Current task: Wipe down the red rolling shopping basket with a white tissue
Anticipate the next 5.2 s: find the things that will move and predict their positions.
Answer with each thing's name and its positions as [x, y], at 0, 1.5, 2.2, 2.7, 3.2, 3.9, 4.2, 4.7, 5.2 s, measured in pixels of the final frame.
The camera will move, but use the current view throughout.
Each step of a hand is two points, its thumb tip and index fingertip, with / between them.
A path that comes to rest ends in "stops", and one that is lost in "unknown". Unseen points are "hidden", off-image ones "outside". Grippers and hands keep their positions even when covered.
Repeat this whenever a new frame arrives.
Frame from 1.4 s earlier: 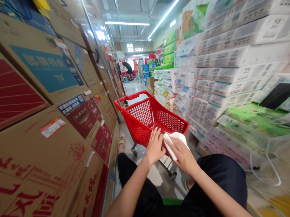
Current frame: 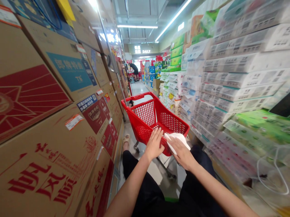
red rolling shopping basket: [155, 122] [156, 124] [165, 122] stops
white tissue: [177, 142] [172, 145] [180, 146] [182, 147] [181, 147] [193, 139] [185, 143] [187, 144] [194, 136]
left hand: [160, 146]/[164, 131] [157, 147]/[162, 137] [164, 146]/[168, 133] [169, 148]/[172, 135] [169, 150]/[173, 136] [169, 151]/[175, 138] [168, 151]/[174, 139] [168, 147]/[170, 135] [176, 150]/[171, 134]
right hand: [174, 151]/[166, 138] [170, 157]/[162, 145] [177, 158]/[170, 146] [180, 158]/[174, 147] [180, 158]/[174, 147] [189, 149]/[185, 137] [183, 155]/[178, 143] [180, 151]/[173, 141] [189, 145]/[184, 133]

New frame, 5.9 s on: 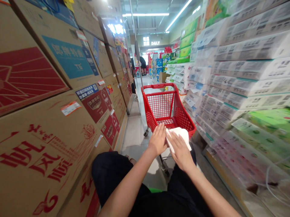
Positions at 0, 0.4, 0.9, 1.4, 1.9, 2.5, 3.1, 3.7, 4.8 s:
white tissue: [179, 137] [188, 134] [189, 134] [191, 133] [189, 133] [185, 134] [178, 136] [182, 133] [177, 126]
left hand: [167, 144]/[167, 127] [168, 144]/[168, 129] [168, 145]/[168, 129] [168, 145]/[169, 129] [167, 146]/[169, 130] [167, 145]/[169, 130] [166, 145]/[170, 130] [164, 141]/[158, 124] [166, 146]/[167, 130]
right hand: [175, 147]/[170, 133] [182, 142]/[177, 129] [181, 141]/[175, 128] [183, 140]/[177, 127] [181, 142]/[176, 129] [179, 143]/[175, 130] [176, 144]/[170, 132] [178, 143]/[171, 133] [176, 135]/[169, 128]

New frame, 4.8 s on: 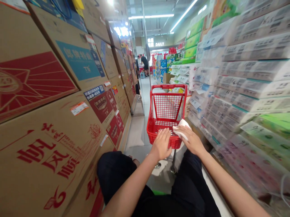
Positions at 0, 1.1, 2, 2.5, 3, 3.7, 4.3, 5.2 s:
white tissue: [182, 128] [174, 137] [174, 124] [160, 135] [164, 130] [156, 134] [168, 126] [154, 132]
left hand: [170, 149]/[171, 133] [157, 148]/[163, 139] [165, 142]/[160, 131] [154, 143]/[152, 128] [153, 140]/[152, 128] [145, 139]/[145, 127] [142, 140]/[144, 125] [142, 140]/[146, 127]
right hand: [181, 138]/[173, 130] [173, 146]/[165, 138] [170, 129]/[165, 125] [159, 148]/[152, 137] [162, 138]/[155, 130] [150, 145]/[143, 135] [160, 132]/[155, 125] [155, 144]/[146, 134]

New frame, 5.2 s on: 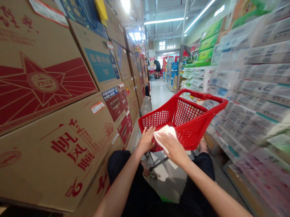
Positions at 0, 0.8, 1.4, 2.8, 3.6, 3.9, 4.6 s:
white tissue: [165, 134] [190, 124] [196, 123] [213, 114] [192, 125] [210, 118] [188, 128]
left hand: [152, 141]/[156, 128] [153, 144]/[161, 134] [154, 145]/[163, 132] [176, 140]/[176, 131] stops
right hand: [166, 148]/[157, 136] [186, 133]/[181, 123] [190, 130]/[184, 122] [207, 123]/[203, 112] [192, 134]/[184, 124] [200, 127]/[195, 117] [187, 137]/[181, 126]

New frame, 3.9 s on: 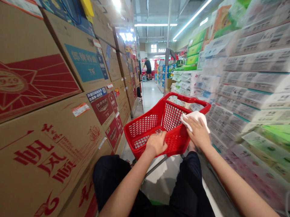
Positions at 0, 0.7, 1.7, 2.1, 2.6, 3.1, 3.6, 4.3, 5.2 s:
white tissue: [195, 120] [176, 130] [177, 131] [186, 125] [185, 124] [184, 125] [183, 124] [175, 126] [168, 135]
left hand: [165, 143]/[165, 133] [165, 143]/[165, 134] [166, 143]/[166, 133] [159, 142]/[161, 134] [157, 141]/[157, 138] [158, 141]/[158, 138] [162, 142]/[165, 132] [152, 147]/[158, 138] [152, 148]/[159, 139]
right hand: [187, 129]/[182, 119] [175, 138]/[169, 128] [174, 138]/[167, 128] [180, 134]/[173, 123] [183, 135]/[176, 123] [183, 137]/[174, 125] [184, 134]/[176, 122] [176, 137]/[167, 126] [169, 145]/[162, 135]

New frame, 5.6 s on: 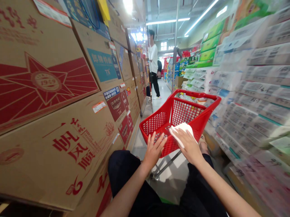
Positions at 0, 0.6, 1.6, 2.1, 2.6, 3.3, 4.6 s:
red rolling shopping basket: [179, 123] [178, 123] [174, 122] stops
white tissue: [182, 133] [180, 134] [184, 141] [181, 141] [184, 143] [193, 138] [196, 146]
left hand: [161, 147]/[167, 139] [164, 148]/[169, 138] [167, 149]/[172, 140] [163, 150]/[167, 138] [166, 151]/[171, 138] [169, 152]/[175, 141] [173, 155]/[179, 143]
right hand: [180, 142]/[173, 132] [181, 144]/[174, 134] [181, 150]/[175, 139] [180, 153]/[172, 141] [183, 156]/[176, 144] [194, 149]/[190, 136] [195, 158]/[187, 143]

